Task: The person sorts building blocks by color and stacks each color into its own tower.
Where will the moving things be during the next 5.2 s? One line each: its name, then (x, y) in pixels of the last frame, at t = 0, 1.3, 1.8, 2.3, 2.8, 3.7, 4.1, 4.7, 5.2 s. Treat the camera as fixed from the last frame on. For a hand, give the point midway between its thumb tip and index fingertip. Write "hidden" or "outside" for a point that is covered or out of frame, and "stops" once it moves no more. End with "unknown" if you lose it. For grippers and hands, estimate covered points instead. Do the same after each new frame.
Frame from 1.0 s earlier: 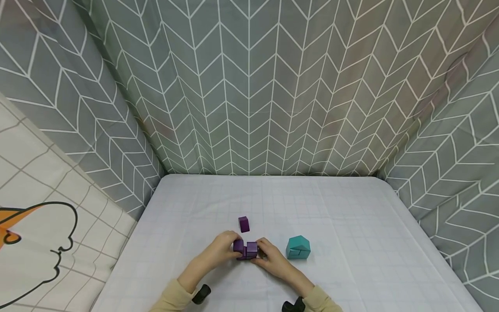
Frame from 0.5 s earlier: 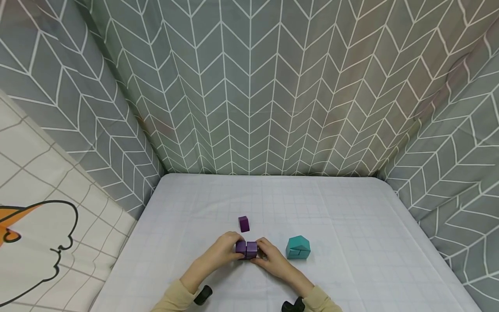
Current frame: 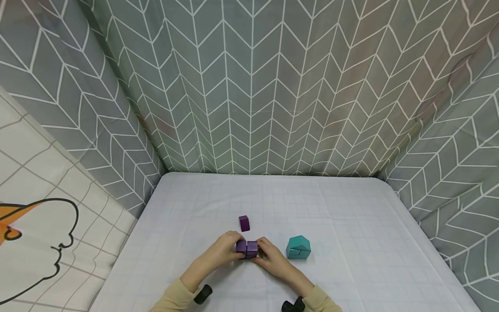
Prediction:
left hand: (243, 253) (244, 243) (243, 212) (249, 214) (248, 223) (246, 227) (243, 227) stops

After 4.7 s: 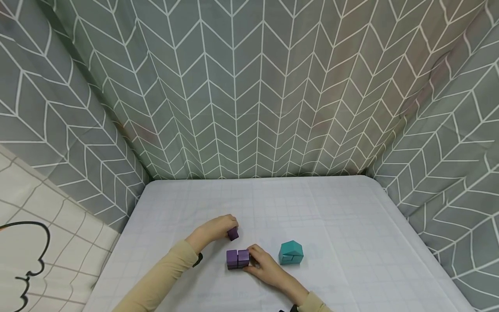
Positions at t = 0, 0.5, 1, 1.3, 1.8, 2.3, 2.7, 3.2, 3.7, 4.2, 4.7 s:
dark purple triangular block: (232, 233) (234, 233) (236, 227) (236, 224) (233, 229) (236, 242) (238, 252) (239, 255) stops
left hand: (230, 235) (230, 236) (232, 231) (232, 228) (230, 234) (234, 247) (236, 256) (237, 259) (238, 259) (240, 258) (239, 254)

